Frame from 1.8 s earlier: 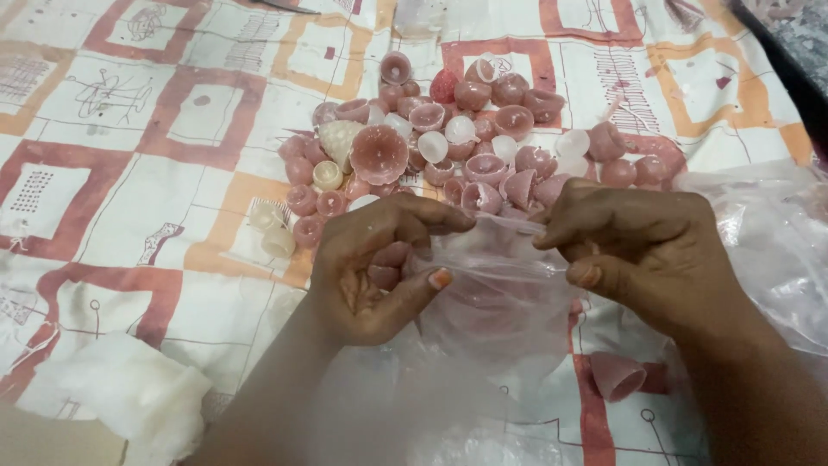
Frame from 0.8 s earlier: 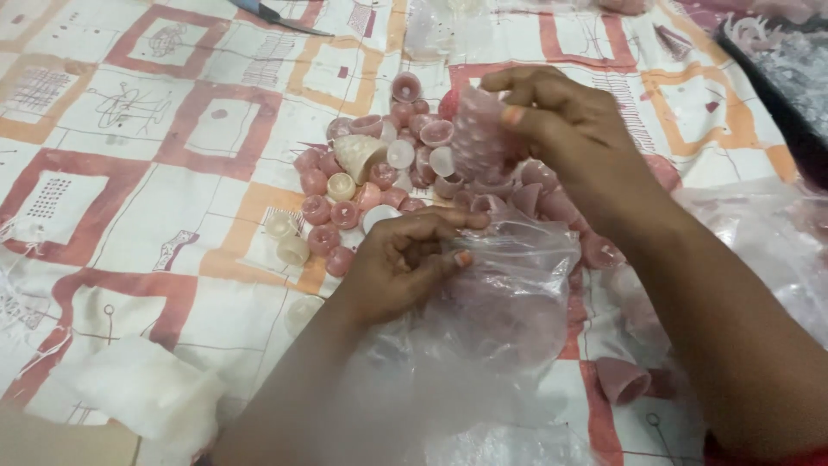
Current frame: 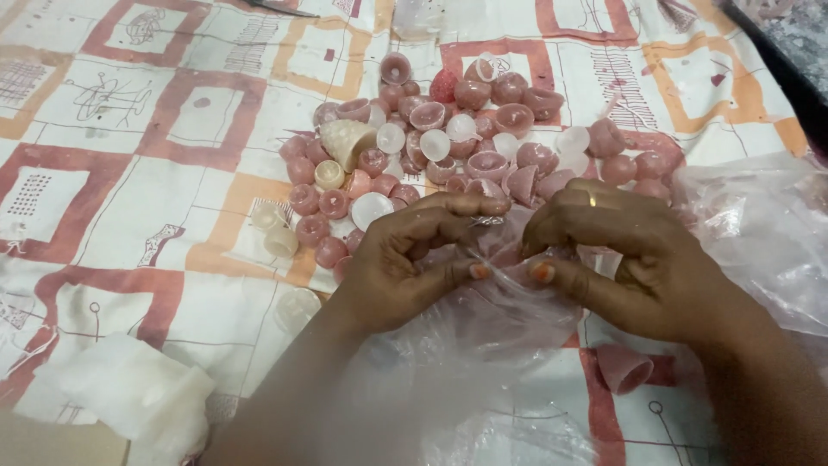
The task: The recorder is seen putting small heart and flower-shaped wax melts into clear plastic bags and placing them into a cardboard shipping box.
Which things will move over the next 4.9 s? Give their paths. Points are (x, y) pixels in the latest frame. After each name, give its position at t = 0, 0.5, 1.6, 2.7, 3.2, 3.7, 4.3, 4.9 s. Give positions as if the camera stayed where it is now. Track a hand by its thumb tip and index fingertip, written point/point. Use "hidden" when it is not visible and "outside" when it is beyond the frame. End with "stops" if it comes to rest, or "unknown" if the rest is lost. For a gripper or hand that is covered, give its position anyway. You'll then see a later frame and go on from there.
clear zip-top plastic bag: (502, 298) (485, 290) (515, 301) (523, 286) (515, 288) (511, 301) (530, 291) (509, 277)
large pink textured wax cone: (515, 259) (496, 271) (512, 299) (524, 288) (525, 279) (512, 301) (524, 296) (513, 283)
left hand: (480, 272)/(476, 255) (472, 261)/(468, 246) (478, 254)/(492, 211) (518, 334)/(500, 192) (511, 293)/(486, 201) (482, 262)/(475, 195) (478, 257)/(478, 218) (475, 263)/(468, 229)
right hand: (542, 266)/(533, 254) (519, 272)/(499, 234) (554, 263)/(551, 269) (556, 261)/(556, 254) (572, 261)/(569, 262) (556, 270)/(543, 272) (556, 232)/(565, 223) (511, 313)/(543, 165)

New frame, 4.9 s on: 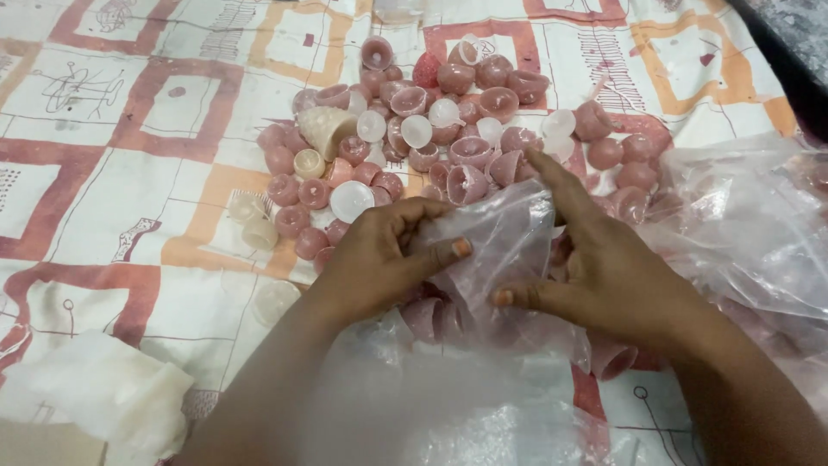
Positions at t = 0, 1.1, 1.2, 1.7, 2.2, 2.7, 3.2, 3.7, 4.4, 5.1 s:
clear zip-top plastic bag: (498, 265) (486, 190) (494, 205) (491, 229) (499, 237) (490, 243) (532, 283) (530, 271) (480, 300) (471, 315)
large pink textured wax cone: (502, 272) (476, 220) (471, 223) (483, 233) (493, 250) (497, 256) (525, 274) (526, 271) (470, 302) (461, 312)
left hand: (464, 252)/(456, 217) (437, 231)/(449, 202) (457, 247)/(456, 197) (472, 276)/(474, 238) (460, 237)/(461, 236) (456, 231)/(437, 159) (474, 277)/(477, 211) (467, 255)/(463, 257) (458, 257)/(454, 243) (468, 269)/(470, 256)
right hand: (500, 302)/(532, 148) (499, 294)/(506, 241) (511, 284)/(513, 228) (516, 268)/(542, 147) (533, 254)/(530, 229) (472, 326)/(478, 227) (546, 219)/(543, 213) (560, 207)/(556, 216) (514, 265)/(503, 265) (500, 285)/(499, 280)

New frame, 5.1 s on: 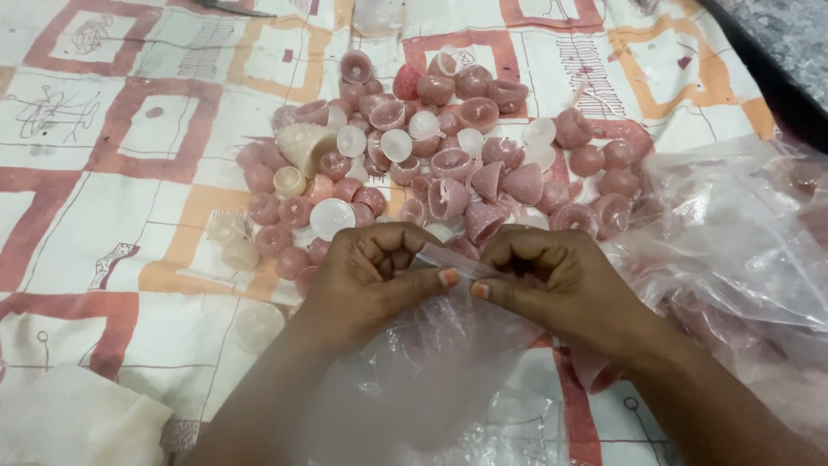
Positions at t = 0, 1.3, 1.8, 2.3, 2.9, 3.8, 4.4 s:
clear zip-top plastic bag: (453, 326) (455, 330) (455, 342) (443, 337) (439, 330) (436, 322) (435, 324)
large pink textured wax cone: (442, 324) (450, 321) (447, 337) (440, 331) (439, 321) (436, 305) (435, 309)
left hand: (447, 280)/(450, 266) (444, 279)/(445, 267) (458, 298)/(457, 282) (453, 290)/(450, 281) (442, 285)/(438, 278) (421, 271)/(418, 267) (425, 274)/(422, 267)
right hand: (481, 294)/(480, 289) (477, 291)/(477, 282) (470, 299)/(475, 287) (476, 295)/(482, 290) (489, 281)/(497, 281) (507, 275)/(509, 269) (502, 277)/(511, 269)

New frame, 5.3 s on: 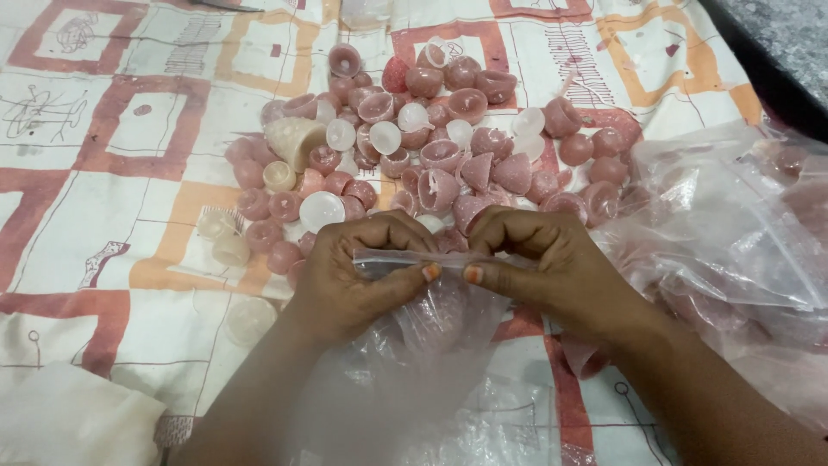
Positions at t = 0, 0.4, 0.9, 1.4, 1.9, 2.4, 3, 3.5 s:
clear zip-top plastic bag: (433, 326) (438, 331) (425, 315) (424, 304) (423, 296) (425, 294) (574, 327) (721, 375)
large pink textured wax cone: (433, 315) (440, 325) (428, 303) (427, 295) (423, 288) (426, 286) (576, 338) (720, 383)
left hand: (427, 275)/(426, 267) (447, 289)/(449, 272) (425, 261)/(424, 259) (417, 253)/(417, 251) (411, 245)/(414, 246) (412, 241)/(414, 240) (430, 278)/(475, 231) (392, 270)/(451, 217)
right hand: (470, 277)/(476, 274) (465, 284)/(471, 281) (474, 257)/(476, 251) (479, 243)/(488, 244) (489, 227)/(490, 227) (486, 235)/(478, 224) (715, 236)/(689, 245) (689, 395)/(705, 363)

